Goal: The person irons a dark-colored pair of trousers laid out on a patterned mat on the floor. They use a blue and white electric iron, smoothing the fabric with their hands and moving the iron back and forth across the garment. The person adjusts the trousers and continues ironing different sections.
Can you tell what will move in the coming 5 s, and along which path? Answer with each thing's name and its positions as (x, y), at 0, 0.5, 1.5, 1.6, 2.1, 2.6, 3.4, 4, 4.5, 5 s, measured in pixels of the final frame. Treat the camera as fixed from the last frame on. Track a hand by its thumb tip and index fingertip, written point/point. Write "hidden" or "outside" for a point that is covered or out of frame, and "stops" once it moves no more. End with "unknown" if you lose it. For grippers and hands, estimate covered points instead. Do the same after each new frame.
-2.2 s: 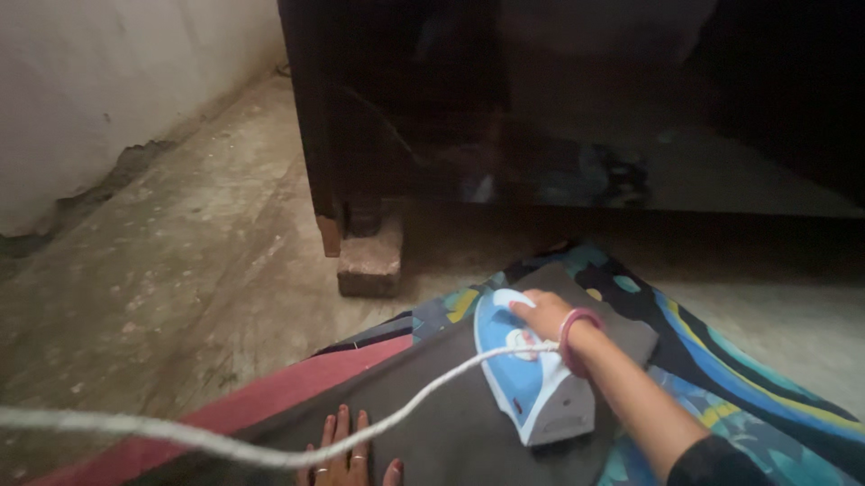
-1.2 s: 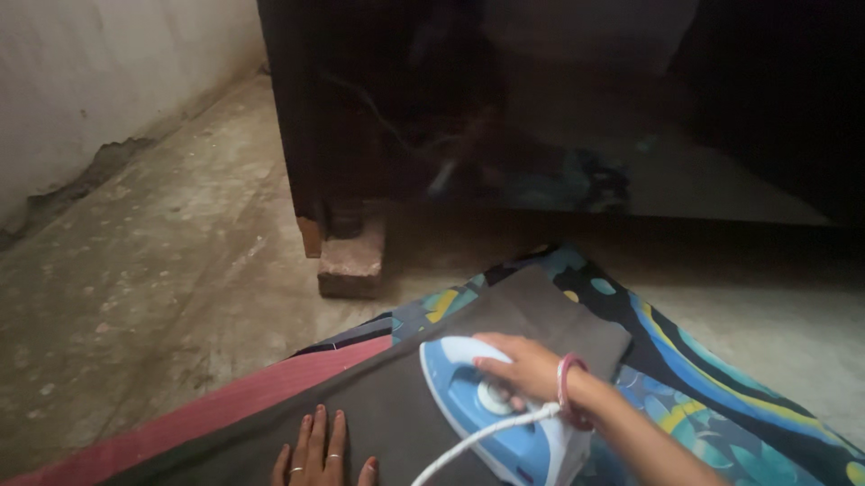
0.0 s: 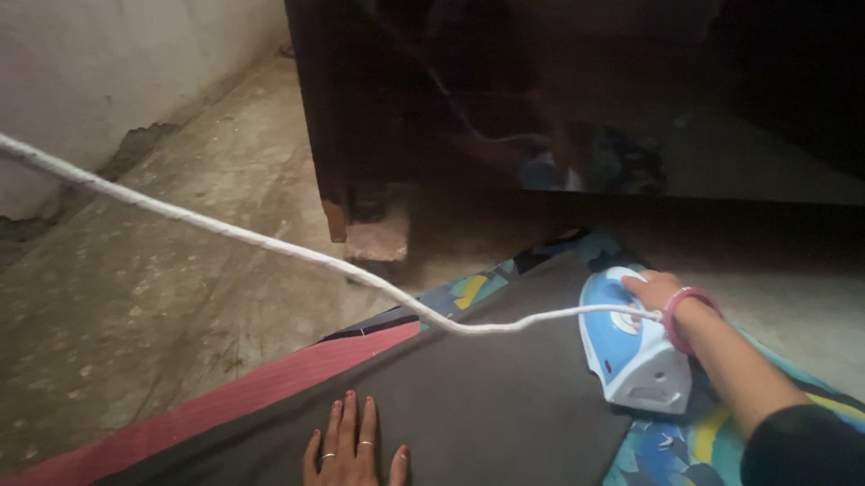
blue and white electric iron: (631, 340) (672, 368) (592, 388) (600, 379) (610, 347) (584, 429) (618, 364) (545, 395) (564, 325) (559, 327)
left hand: (397, 454)/(364, 395) (397, 452)/(363, 396) (391, 448)/(361, 398) (390, 452)/(362, 399) (401, 446)/(370, 394) (395, 448)/(366, 394) (398, 453)/(369, 396) (392, 456)/(362, 404) (378, 426)/(370, 406) (401, 443)/(372, 404)
right hand: (624, 279)/(619, 290) (670, 300)/(664, 311) (613, 325)/(622, 307) (624, 315)/(632, 299) (627, 291)/(634, 271) (607, 367)/(610, 339) (635, 306)/(653, 294) (553, 336)/(571, 313) (575, 274)/(597, 262) (564, 274)/(570, 263)

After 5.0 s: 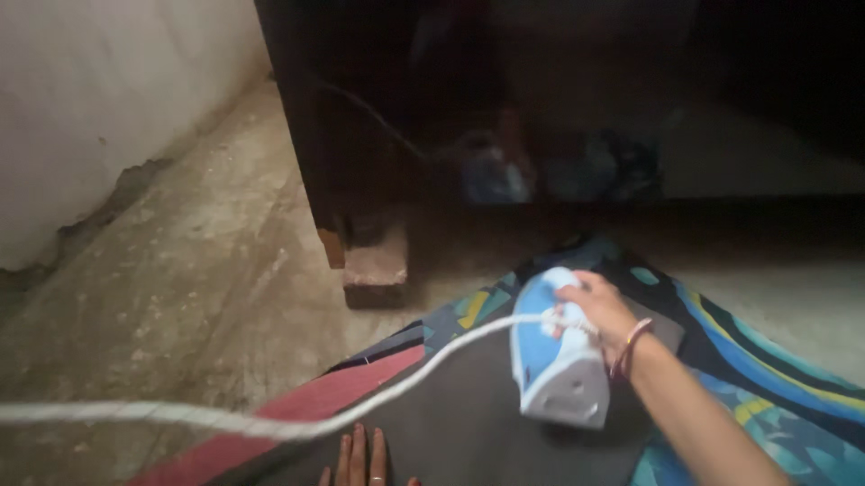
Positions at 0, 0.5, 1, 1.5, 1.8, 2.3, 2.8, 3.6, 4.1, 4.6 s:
blue and white electric iron: (557, 347) (540, 377) (551, 342) (547, 413) (575, 372) (591, 341) (656, 363) (567, 437) (563, 386) (604, 450)
left hand: (407, 478)/(375, 439) (391, 462)/(379, 439) (407, 481)/(372, 442) (408, 484)/(370, 437) (407, 473)/(370, 436) (409, 481)/(373, 435) (410, 485)/(374, 429) outside/(365, 430) stops
right hand: (556, 293)/(563, 280) (529, 325)/(537, 302) (542, 294)/(550, 275) (537, 369)/(537, 337) (556, 327)/(555, 301) (580, 295)/(584, 278) (650, 313)/(655, 298) (549, 393)/(549, 358) (545, 336)/(543, 312) (583, 405)/(580, 370)

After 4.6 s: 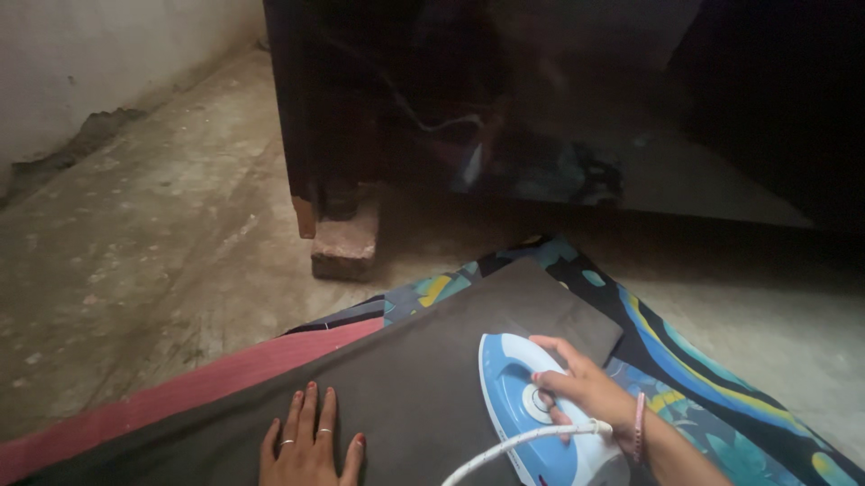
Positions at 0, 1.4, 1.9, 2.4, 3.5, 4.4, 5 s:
blue and white electric iron: (543, 413) (516, 398) (523, 354) (552, 413) (584, 402) (593, 402) (593, 348)
right hand: (529, 372)/(531, 344) (504, 354)/(506, 331) (517, 306)/(522, 290) (543, 371)/(545, 350) (576, 350)/(581, 335) (591, 347)/(600, 331) (596, 295)/(601, 290)

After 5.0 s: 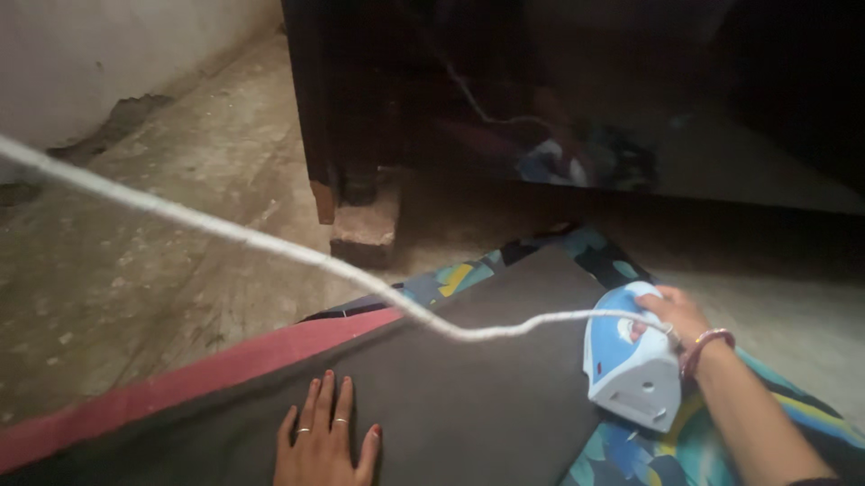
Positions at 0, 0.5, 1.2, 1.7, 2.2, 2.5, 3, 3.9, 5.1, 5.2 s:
blue and white electric iron: (631, 355) (610, 387) (557, 420) (371, 473) outside outside outside outside outside outside
left hand: (371, 431)/(344, 374) (357, 429)/(328, 372) outside outside outside outside outside outside outside outside
right hand: (638, 298)/(643, 293) (610, 328)/(615, 316) (550, 396)/(562, 349) (354, 441)/(362, 388) (307, 451)/(331, 392) outside/(310, 472) (224, 472)/(251, 416) outside outside outside

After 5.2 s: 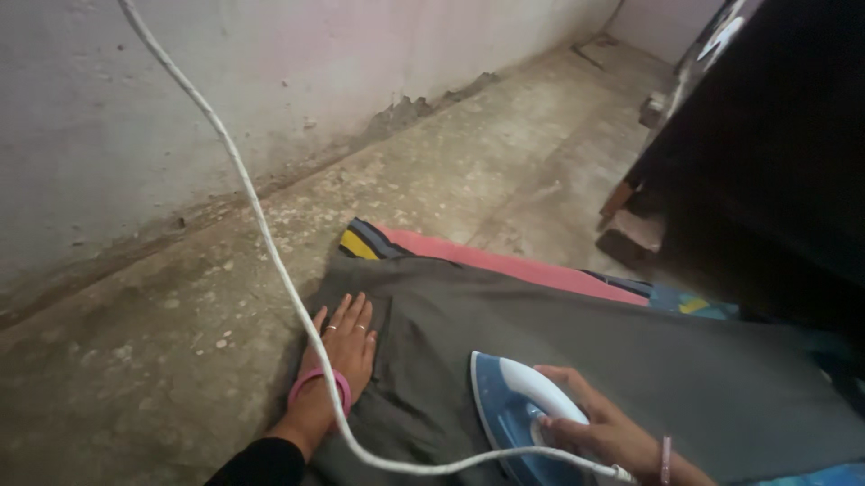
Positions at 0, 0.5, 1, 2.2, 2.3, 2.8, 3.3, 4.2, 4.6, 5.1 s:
blue and white electric iron: (537, 427) (503, 362) (509, 403) (543, 413) (551, 417) (539, 343) (575, 384) (604, 345) (654, 404) (662, 365)
left hand: (372, 336)/(366, 303) (360, 332)/(359, 299) (356, 330)/(353, 299) (373, 322)/(361, 296) (402, 324)/(393, 290) (446, 327)/(438, 291) (444, 328)/(439, 292) (508, 342)/(494, 304) stops
right hand: (540, 418)/(527, 371) (489, 326)/(493, 297) (496, 369)/(497, 334) (538, 390)/(536, 356) (548, 402)/(544, 363) (531, 305)/(534, 284) (566, 348)/(569, 322) (597, 310)/(595, 291) (650, 372)/(651, 347) (655, 326)/(655, 309)

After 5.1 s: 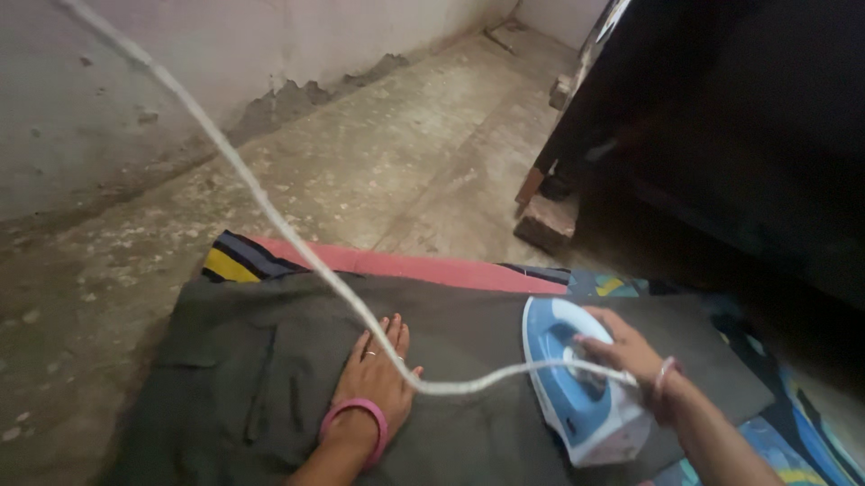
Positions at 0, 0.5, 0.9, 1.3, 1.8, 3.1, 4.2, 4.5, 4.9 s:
blue and white electric iron: (584, 379) (590, 385) (621, 427) (626, 366) (636, 405) (688, 410) (708, 383) (720, 425) (722, 392)
left hand: (415, 372)/(398, 327) (415, 371)/(400, 324) (413, 373)/(398, 324) (414, 369)/(399, 322) (412, 372)/(398, 324) (417, 374)/(400, 327) (514, 367)/(487, 316) stops
right hand: (575, 337)/(575, 317) (583, 346)/(586, 325) (619, 394)/(617, 366) (621, 327)/(624, 312) (631, 370)/(636, 351) (681, 374)/(687, 355) (701, 346)/(701, 327) (713, 389)/(714, 368) (716, 353)/(719, 336)

